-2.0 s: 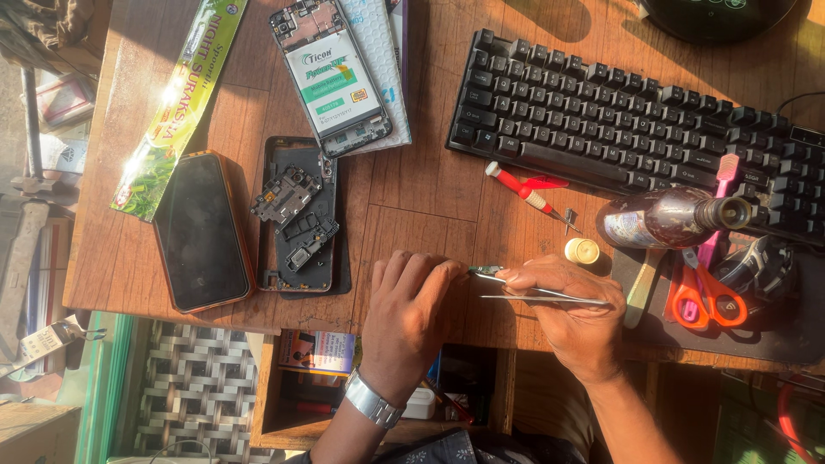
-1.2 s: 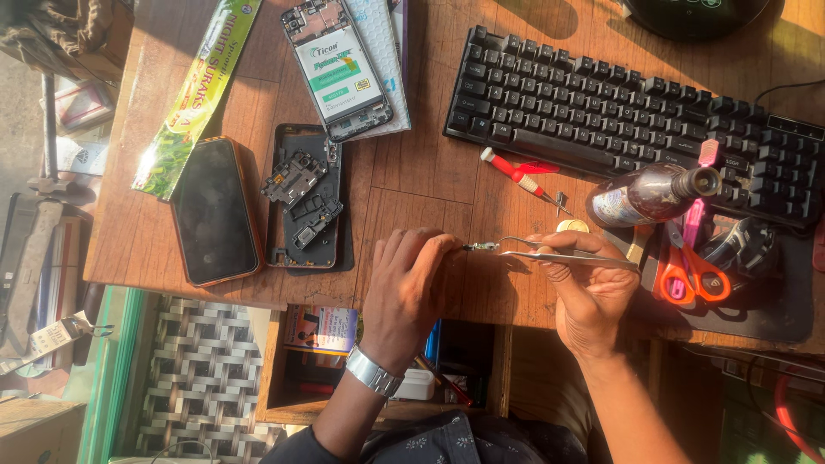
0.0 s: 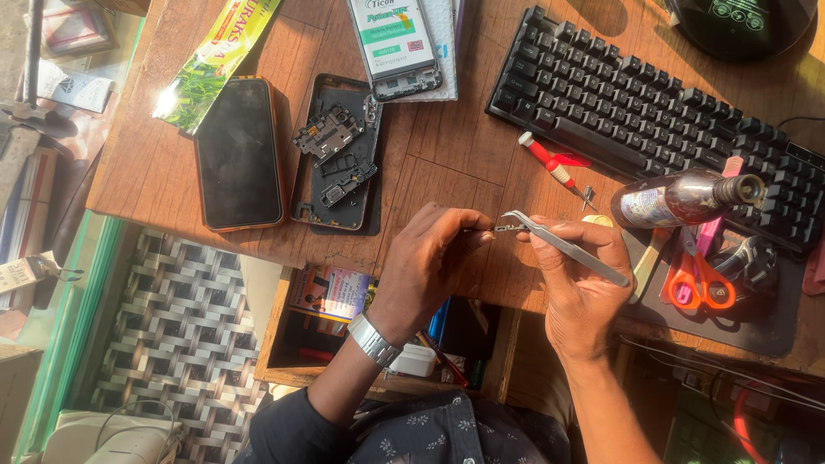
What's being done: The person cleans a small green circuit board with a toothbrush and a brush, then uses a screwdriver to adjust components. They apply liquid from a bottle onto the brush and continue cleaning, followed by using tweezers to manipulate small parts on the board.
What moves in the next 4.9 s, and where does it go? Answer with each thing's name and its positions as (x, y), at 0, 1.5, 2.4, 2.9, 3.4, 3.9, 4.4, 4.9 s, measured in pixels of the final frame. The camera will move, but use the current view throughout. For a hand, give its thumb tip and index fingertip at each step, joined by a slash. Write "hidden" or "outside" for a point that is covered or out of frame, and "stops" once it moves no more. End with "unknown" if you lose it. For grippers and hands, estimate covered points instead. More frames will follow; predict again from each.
small green circuit board: (507, 228) (507, 235) (490, 227) stops
curved metal tweezers: (570, 249) (571, 259) (576, 248) (568, 257) (559, 245) (553, 244) (547, 247) (547, 246)
right hand: (536, 240)/(555, 230) (548, 253)/(539, 240) (547, 248)/(554, 226) (544, 252)/(556, 236) (543, 242)/(550, 227) (535, 243)/(544, 231) (531, 249)/(538, 235) (531, 247)/(538, 235)

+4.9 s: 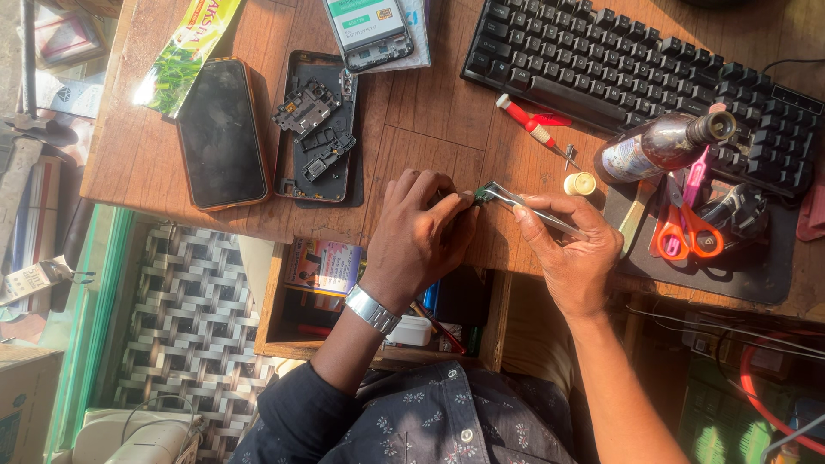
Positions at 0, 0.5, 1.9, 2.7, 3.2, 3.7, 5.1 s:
right hand: (522, 214)/(528, 201) (522, 213)/(528, 201) (525, 214)/(531, 201) (524, 212)/(532, 200) (524, 212)/(531, 202) (525, 213)/(531, 202) (667, 215)/(675, 203)

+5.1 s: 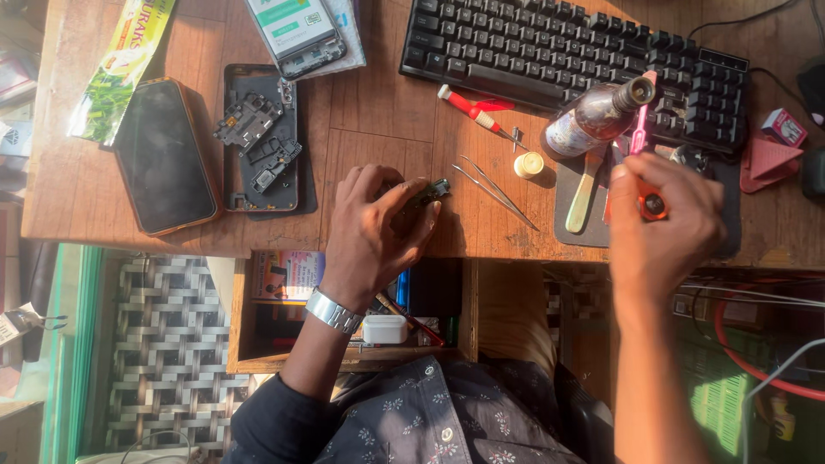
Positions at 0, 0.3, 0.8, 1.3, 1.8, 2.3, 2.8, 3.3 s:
small brush with pale green handle: (583, 192) (583, 192) (658, 195) (538, 182) (464, 150) (458, 153) (457, 191) (467, 185)
left hand: (433, 210)/(424, 184) (426, 209)/(425, 186) (430, 202)/(425, 184) (435, 201)/(430, 183) (439, 202)/(437, 189) (437, 204)/(437, 190) (414, 220)/(413, 195) (420, 210)/(411, 197)
right hand: (622, 182)/(627, 170) (595, 181)/(628, 179) (626, 175)/(635, 173) (551, 213)/(538, 172) (461, 154)/(464, 150) (457, 151)/(460, 153) (454, 196)/(449, 186) (463, 177)/(457, 173)

